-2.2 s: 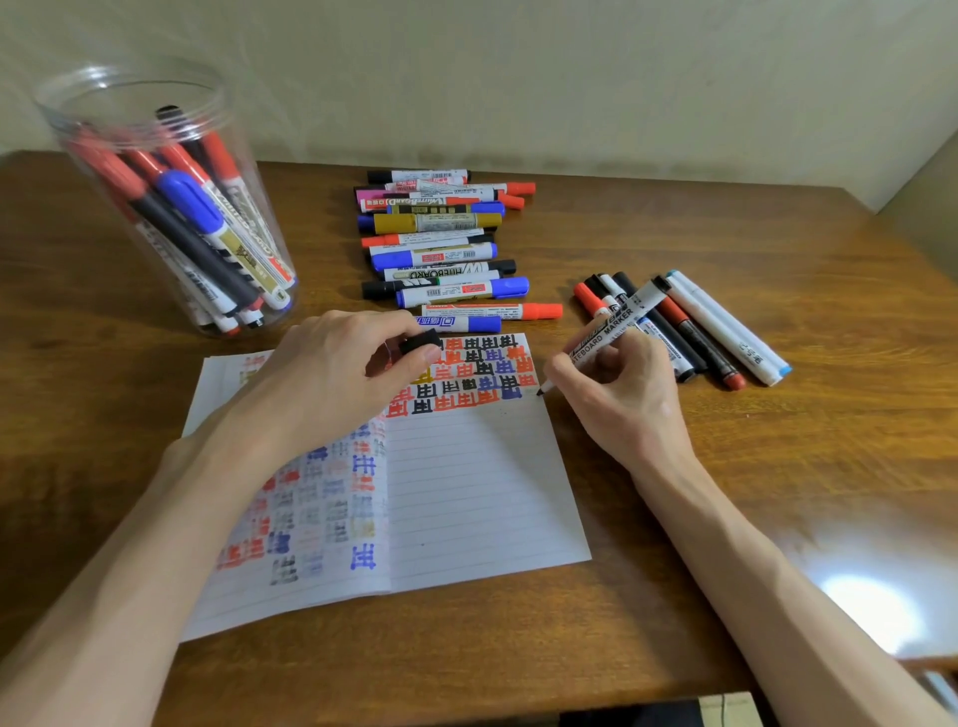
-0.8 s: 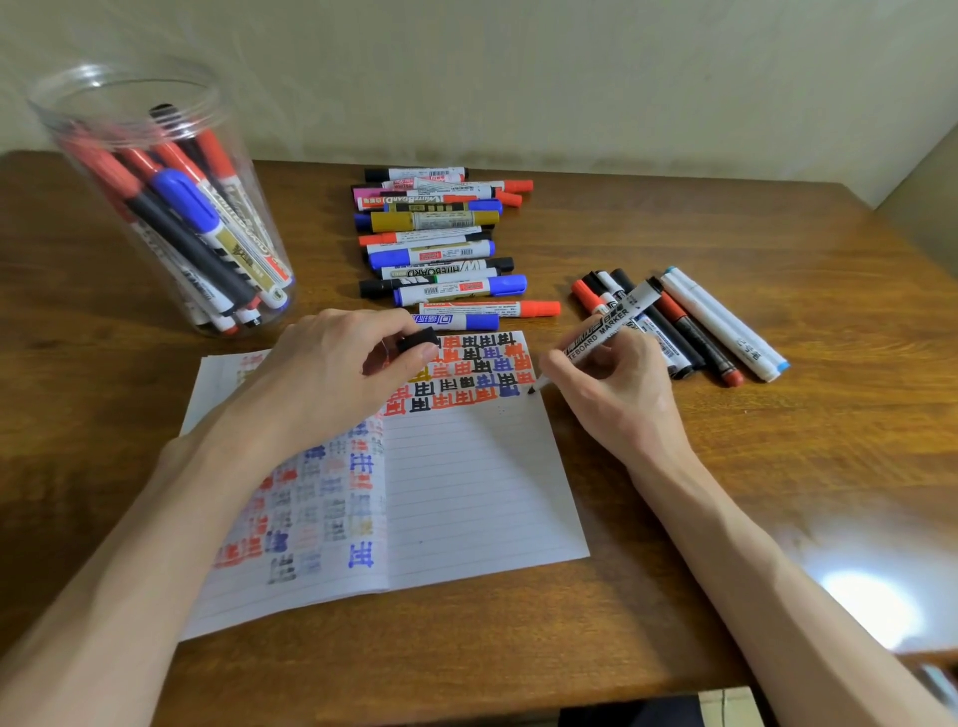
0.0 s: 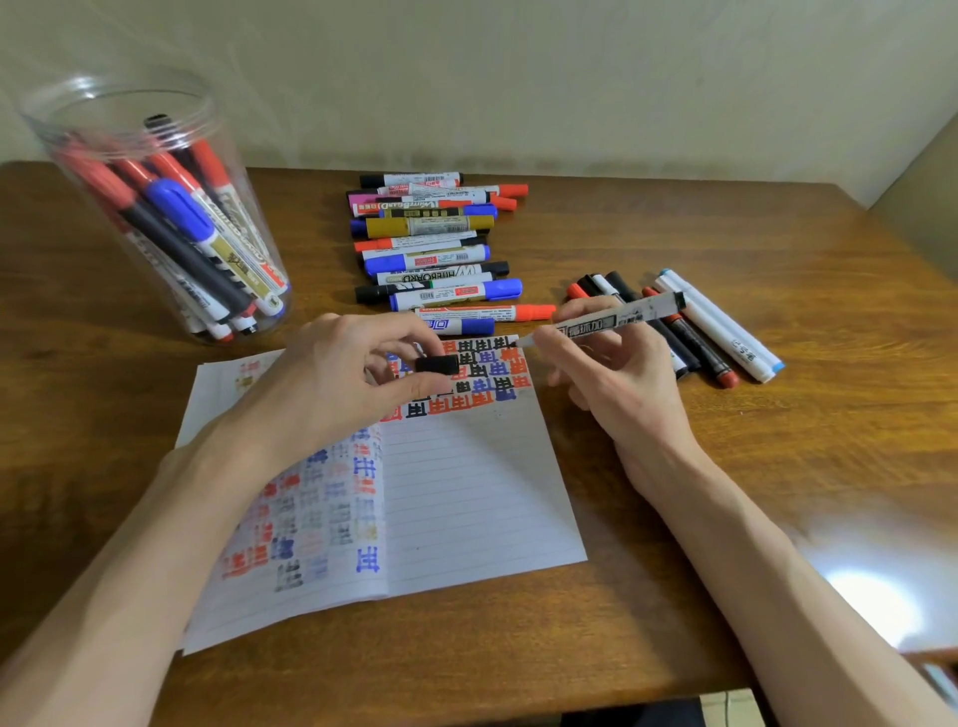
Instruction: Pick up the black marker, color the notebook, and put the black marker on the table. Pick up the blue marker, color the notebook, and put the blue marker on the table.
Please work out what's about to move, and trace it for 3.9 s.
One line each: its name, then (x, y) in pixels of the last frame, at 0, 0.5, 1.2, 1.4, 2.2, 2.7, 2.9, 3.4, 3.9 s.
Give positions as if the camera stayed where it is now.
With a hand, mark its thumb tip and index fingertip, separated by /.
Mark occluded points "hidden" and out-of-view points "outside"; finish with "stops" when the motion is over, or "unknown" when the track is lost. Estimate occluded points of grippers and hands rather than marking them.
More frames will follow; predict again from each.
black marker with white barrel: (603, 319) (549, 340) (518, 360) (512, 366) (493, 363) (637, 307) (643, 310) (628, 308) (673, 317)
black marker cap: (437, 364) (441, 364) (435, 358) (436, 356) (435, 329) (607, 277) (611, 280) (595, 284) hidden
blue marker with blue lettering: (448, 325) (448, 325) (448, 325) (448, 325) (448, 325) (448, 325) (445, 328) (431, 333) (423, 338)
left hand: (452, 387)/(452, 349) (452, 380)/(457, 354) (452, 371)/(455, 349) (452, 370)/(460, 349) (447, 345)/(458, 313) (425, 350)/(427, 296) (414, 348)/(417, 298) (407, 347)/(394, 306) (402, 343)/(393, 312)
right hand: (548, 332)/(555, 331) (534, 331)/(512, 345) (514, 378)/(511, 361) (506, 382)/(506, 359) (490, 377)/(496, 366) (631, 306)/(648, 305) (633, 308)/(655, 305) (646, 305)/(648, 293) (584, 334)/(586, 312)

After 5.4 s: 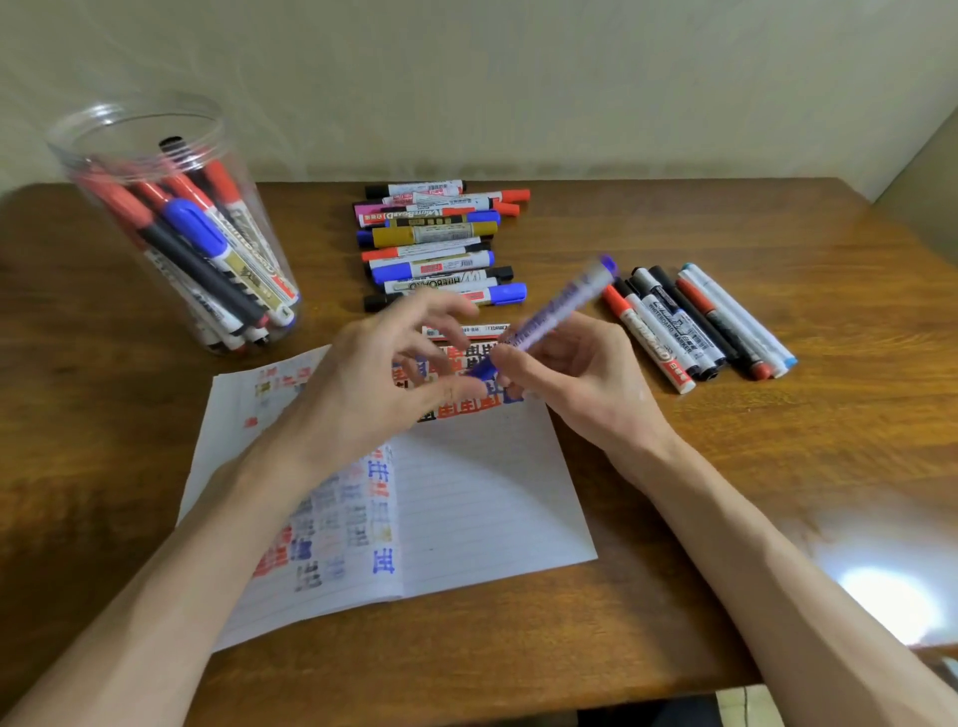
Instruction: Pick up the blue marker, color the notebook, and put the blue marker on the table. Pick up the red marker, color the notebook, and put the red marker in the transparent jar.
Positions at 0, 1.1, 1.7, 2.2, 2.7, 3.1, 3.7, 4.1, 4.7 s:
blue marker with blue lettering: (546, 316) (543, 325) (545, 329) (550, 314) (533, 330) (426, 316) (423, 313) (437, 328) (453, 326)
red whiteboard marker: (482, 331) (482, 331) (482, 331) (482, 331) (482, 331) (482, 331) (537, 314) (554, 266) (441, 289)
red marker cap: (542, 318) (542, 318) (542, 318) (542, 318) (542, 318) (542, 318) (592, 318) (606, 297) (492, 337)
left hand: (485, 391)/(475, 299) (482, 367)/(491, 377) (482, 369)/(490, 379) (491, 368)/(499, 376) (484, 372)/(486, 352) (378, 318)/(378, 306) (361, 320)/(370, 303) (376, 324)/(382, 315) (455, 339)/(468, 309)
right hand: (499, 353)/(505, 346) (505, 342)/(492, 352) (516, 332)/(504, 349) (536, 311)/(502, 332) (506, 335)/(495, 350) (571, 328)/(559, 305) (595, 317)/(598, 303) (609, 293)/(609, 291) (499, 346)/(502, 348)

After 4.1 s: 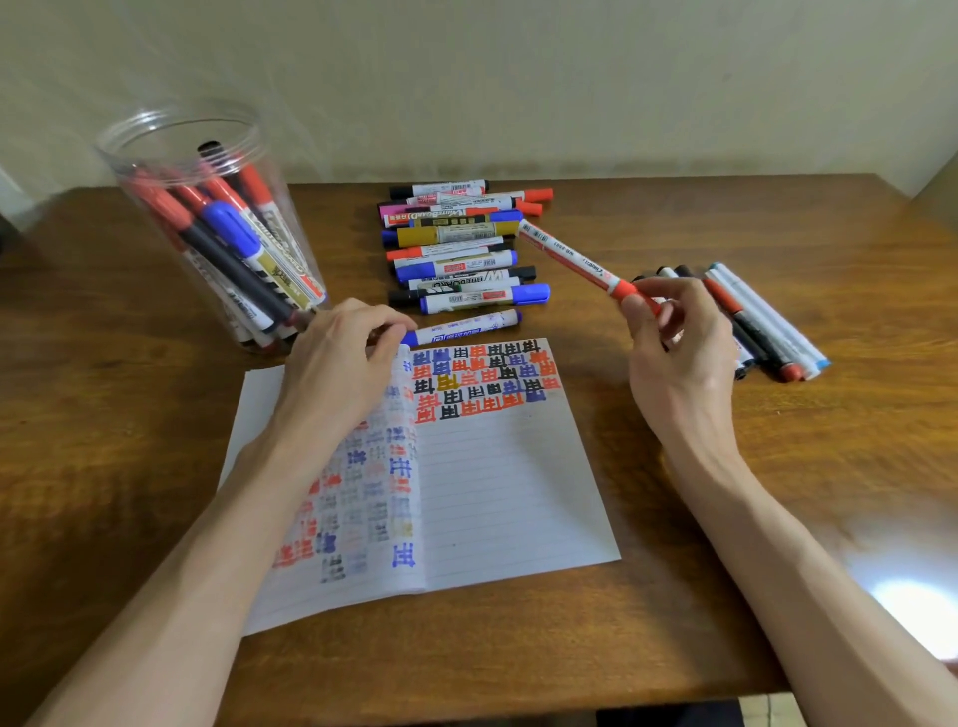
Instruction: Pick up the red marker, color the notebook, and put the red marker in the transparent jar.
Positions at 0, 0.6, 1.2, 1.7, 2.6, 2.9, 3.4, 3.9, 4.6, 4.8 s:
red whiteboard marker: (584, 265) (473, 288) (555, 332) (645, 289) (635, 341) (628, 347) stops
red marker cap: (632, 297) (517, 336) (484, 350) (457, 338) (445, 353) stops
left hand: (401, 323)/(407, 314) (480, 337)/(493, 309) (491, 365)/(495, 322) (451, 333)/(452, 373) (456, 357)/(460, 332) stops
right hand: (634, 292)/(635, 290) (523, 345)/(525, 347) (542, 321)/(531, 373) (607, 289)/(592, 326) (580, 345)/(583, 364) (570, 350)/(574, 364) stops

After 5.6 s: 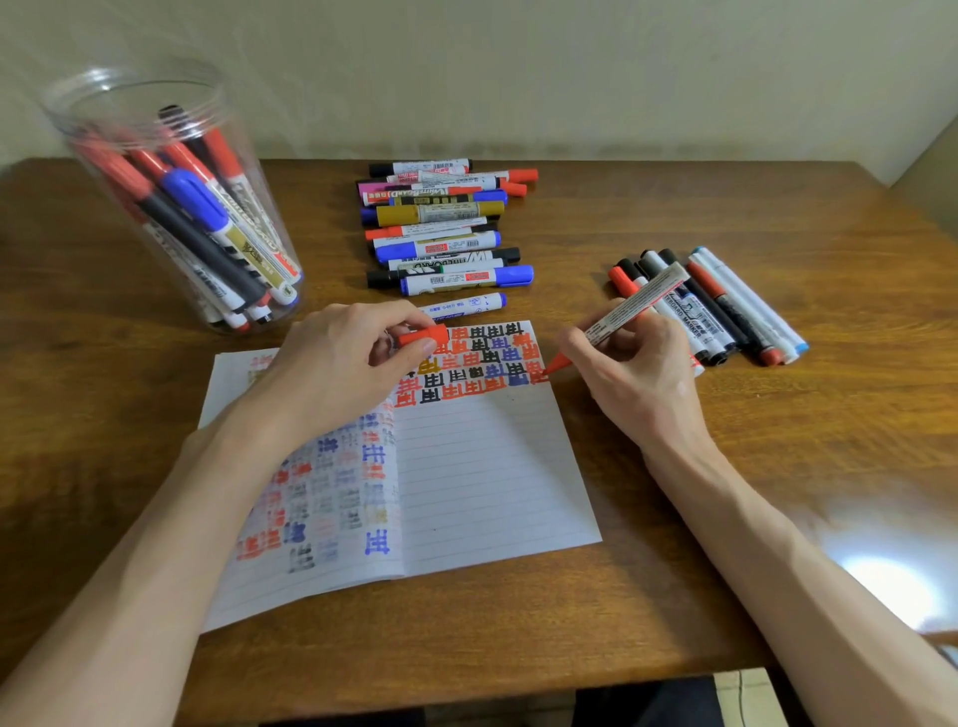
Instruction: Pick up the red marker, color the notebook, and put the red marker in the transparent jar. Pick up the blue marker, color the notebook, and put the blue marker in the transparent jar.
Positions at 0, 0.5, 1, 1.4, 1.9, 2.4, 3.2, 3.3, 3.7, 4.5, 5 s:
red whiteboard marker: (618, 316) (629, 310) (583, 316) (535, 340) (517, 358) (500, 339) outside outside (173, 171) hidden hidden
red marker cap: (425, 336) (442, 340) (463, 344) (462, 338) (455, 350) (441, 333) outside outside hidden hidden hidden
left hand: (435, 340)/(441, 318) (453, 353)/(453, 310) (468, 358)/(470, 329) (460, 354)/(472, 322) (458, 361)/(473, 329) (451, 342)/(465, 317) outside outside (98, 37)/(108, 45) (441, 279)/(456, 270) (415, 305)/(432, 293)
right hand: (569, 333)/(569, 347) (575, 321)/(577, 334) (534, 330)/(542, 329) (540, 327)/(513, 331) (521, 365)/(517, 345) (504, 345)/(502, 331) (326, 256)/(331, 188) (335, 257)/(335, 186) (349, 256)/(350, 187) (520, 277)/(513, 241) (508, 278)/(507, 259)

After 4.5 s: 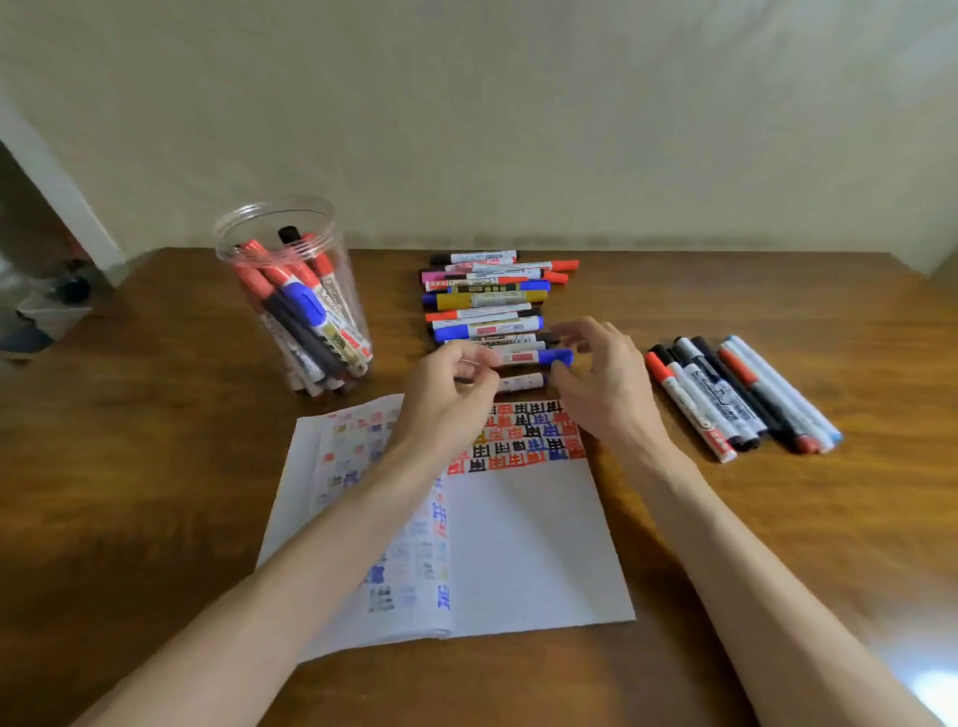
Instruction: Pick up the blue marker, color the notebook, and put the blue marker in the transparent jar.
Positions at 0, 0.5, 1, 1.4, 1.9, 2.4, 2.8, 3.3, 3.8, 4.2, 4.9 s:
blue marker with gold label: (521, 357) (514, 361) (509, 328) (503, 346) (516, 358) (515, 357) (516, 364) (506, 377) (507, 372) (586, 340) (470, 442)
blue marker cap: (555, 357) (556, 360) (547, 370) (477, 385) (475, 381) (470, 382) (470, 386) (466, 399) (473, 395) (425, 384) (422, 408)
left hand: (491, 364)/(504, 357) (467, 385)/(483, 375) (480, 380)/(484, 349) (496, 396)/(492, 352) (476, 380)/(488, 378) (479, 391)/(484, 371) (476, 388)/(491, 388) (477, 409)/(486, 400) (478, 403)/(467, 438) (423, 388)/(433, 417) (436, 417)/(439, 433)
right hand: (560, 360)/(554, 329) (549, 359)/(548, 342) (546, 352)/(539, 346) (499, 369)/(496, 379) (510, 357)/(499, 372) (504, 354)/(497, 348) (508, 366)/(501, 357) (497, 356)/(493, 379) (509, 359)/(507, 386) (594, 316)/(577, 342) (494, 424)/(502, 461)

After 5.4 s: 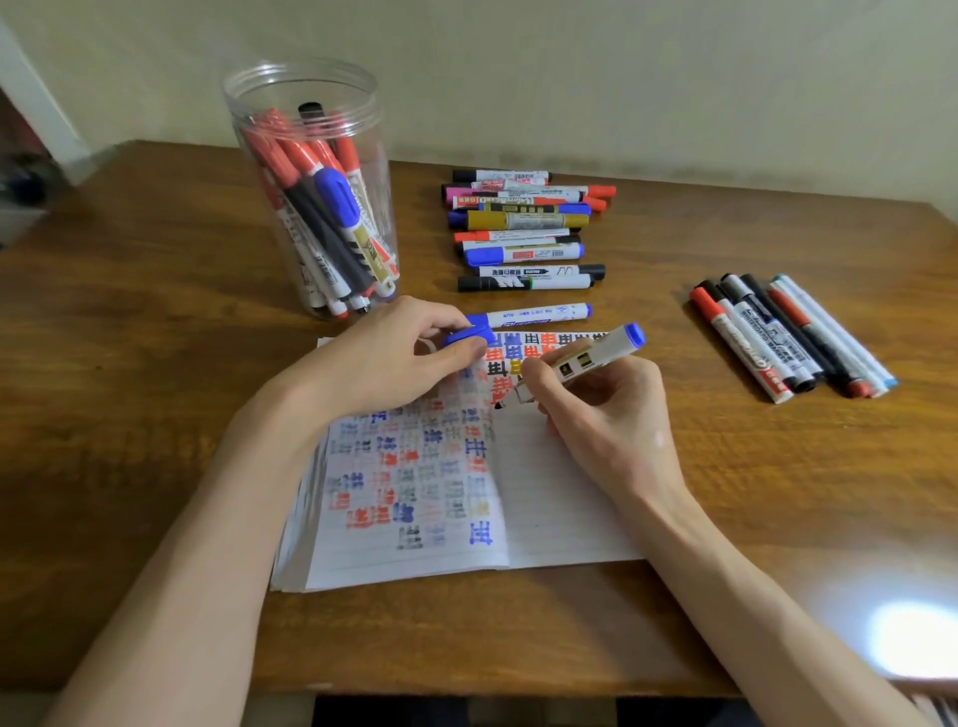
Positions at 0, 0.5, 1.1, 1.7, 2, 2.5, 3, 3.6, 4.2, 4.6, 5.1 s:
blue marker with gold label: (578, 361) (579, 360) (580, 362) (577, 364) (587, 361) (573, 368) (582, 363) (586, 359) (617, 329) (635, 248) (575, 280)
blue marker cap: (470, 336) (467, 332) (467, 332) (466, 331) (467, 330) (466, 331) (466, 331) (468, 330) (473, 314) (487, 304) (493, 309)
left hand: (489, 344)/(484, 361) (484, 342)/(479, 362) (486, 340)/(478, 363) (484, 343)/(479, 363) (484, 342)/(479, 360) (484, 341)/(477, 364) (484, 341)/(479, 360) (482, 340)/(480, 358) (485, 322)/(493, 315) (496, 325)/(496, 289) (506, 325)/(504, 297)
right hand: (534, 359)/(541, 387) (540, 363)/(558, 401) (540, 364)/(551, 395) (535, 370)/(545, 400) (546, 360)/(557, 395) (531, 361)/(536, 388) (542, 358)/(552, 396) (545, 360)/(552, 395) (579, 324)/(573, 329) (585, 245)/(581, 259) (549, 288)/(546, 289)

